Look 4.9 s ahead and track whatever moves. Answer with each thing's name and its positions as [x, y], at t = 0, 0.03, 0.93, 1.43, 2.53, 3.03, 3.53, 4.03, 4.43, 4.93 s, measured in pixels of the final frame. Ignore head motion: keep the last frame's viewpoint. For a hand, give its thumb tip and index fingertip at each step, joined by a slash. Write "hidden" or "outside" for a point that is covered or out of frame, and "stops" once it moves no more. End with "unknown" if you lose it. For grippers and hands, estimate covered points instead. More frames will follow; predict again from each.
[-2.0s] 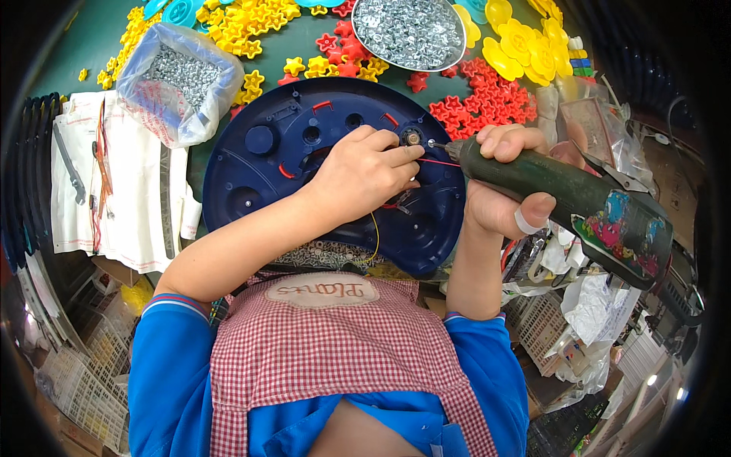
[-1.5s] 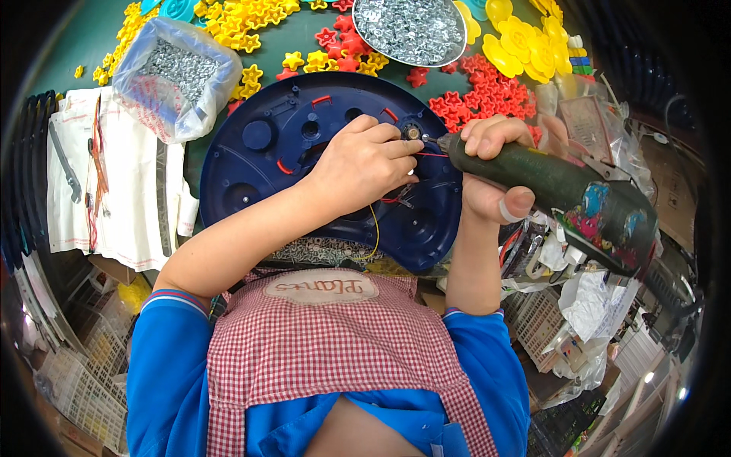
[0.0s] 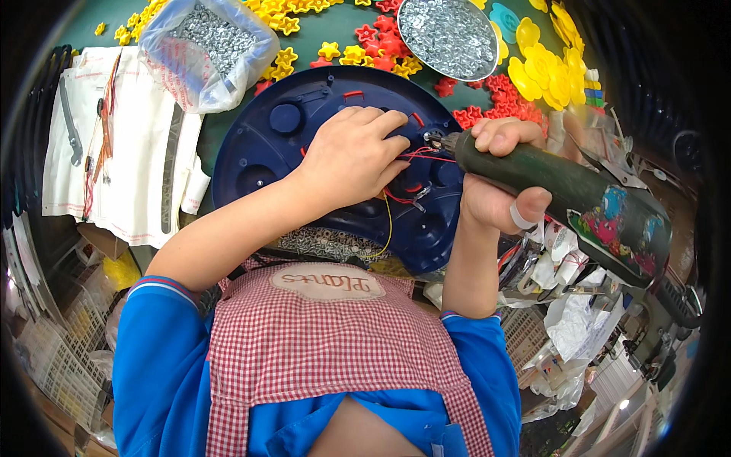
dark green electric screwdriver: [557, 189] [556, 185] [572, 222] stops
navy plastic toy tray: [343, 166] [342, 166] [344, 162] [344, 162] [344, 162] [344, 162] [345, 159] [325, 143] hidden hidden
red wire harness with LEDs: [407, 174] [406, 174] [403, 159] [363, 149] [372, 153] [382, 154] [380, 159] [383, 153] hidden hidden
yellow plastic flower: hidden hidden hidden hidden hidden hidden hidden hidden [522, 70] [548, 82]
left hand: [400, 166]/[401, 145] [400, 166]/[400, 146] [389, 167]/[390, 157] [355, 139]/[345, 128] [339, 134]/[343, 118] [359, 128]/[365, 119] [280, 226]/[284, 201] [225, 225]/[231, 217] unknown
right hand: [543, 204]/[566, 108] [540, 198]/[563, 105] [518, 228]/[550, 231] [373, 135]/[363, 121] [406, 122]/[403, 114] [425, 131]/[421, 122] [416, 149]/[415, 125] [527, 95]/[540, 80] [518, 93]/[527, 75] [535, 88]/[542, 81]

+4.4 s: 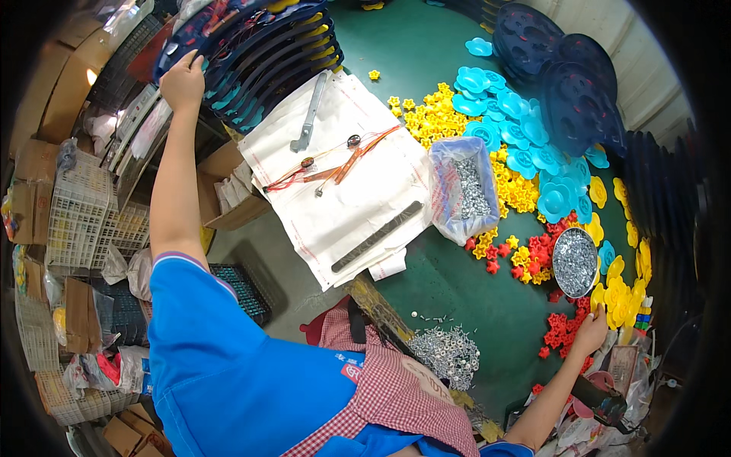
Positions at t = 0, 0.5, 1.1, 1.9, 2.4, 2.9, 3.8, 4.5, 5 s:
navy plastic toy tray: [217, 25] [257, 26] stops
navy plastic toy tray: [580, 105] [580, 105] [580, 105] [561, 195] [514, 307] [518, 301] [495, 307] stops
yellow plastic flower: [602, 299] [614, 311] [514, 362] [514, 362] hidden hidden hidden hidden hidden
turquoise plastic flower: hidden hidden [513, 173] [469, 289] [469, 289] [469, 289] hidden hidden hidden
left hand: [203, 55]/[196, 51] [450, 108]/[457, 93] [513, 174]/[513, 151] [512, 236]/[521, 186] [435, 257]/[444, 221] [461, 247]/[468, 215] [438, 259]/[443, 239] [499, 206]/[497, 202] [474, 327]/[487, 318]
right hand: [592, 316]/[603, 303] [604, 314]/[611, 309] [569, 216]/[576, 204] [556, 312]/[583, 290] [508, 373]/[539, 356] [514, 368]/[539, 358] [511, 375]/[536, 363] [572, 323]/[576, 317] [568, 326]/[575, 312]

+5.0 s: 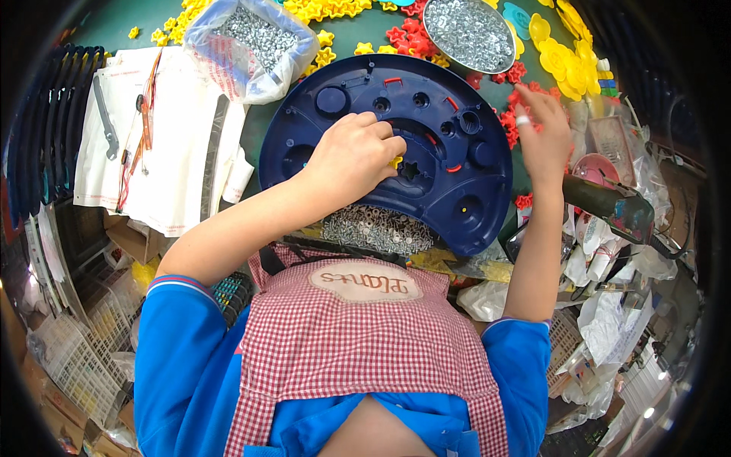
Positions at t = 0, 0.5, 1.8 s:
left hand: [387, 174]/[393, 156] [387, 187]/[384, 161] [387, 154]/[385, 147]
right hand: [513, 111]/[513, 92] [423, 170]/[419, 155] [418, 213]/[422, 205]

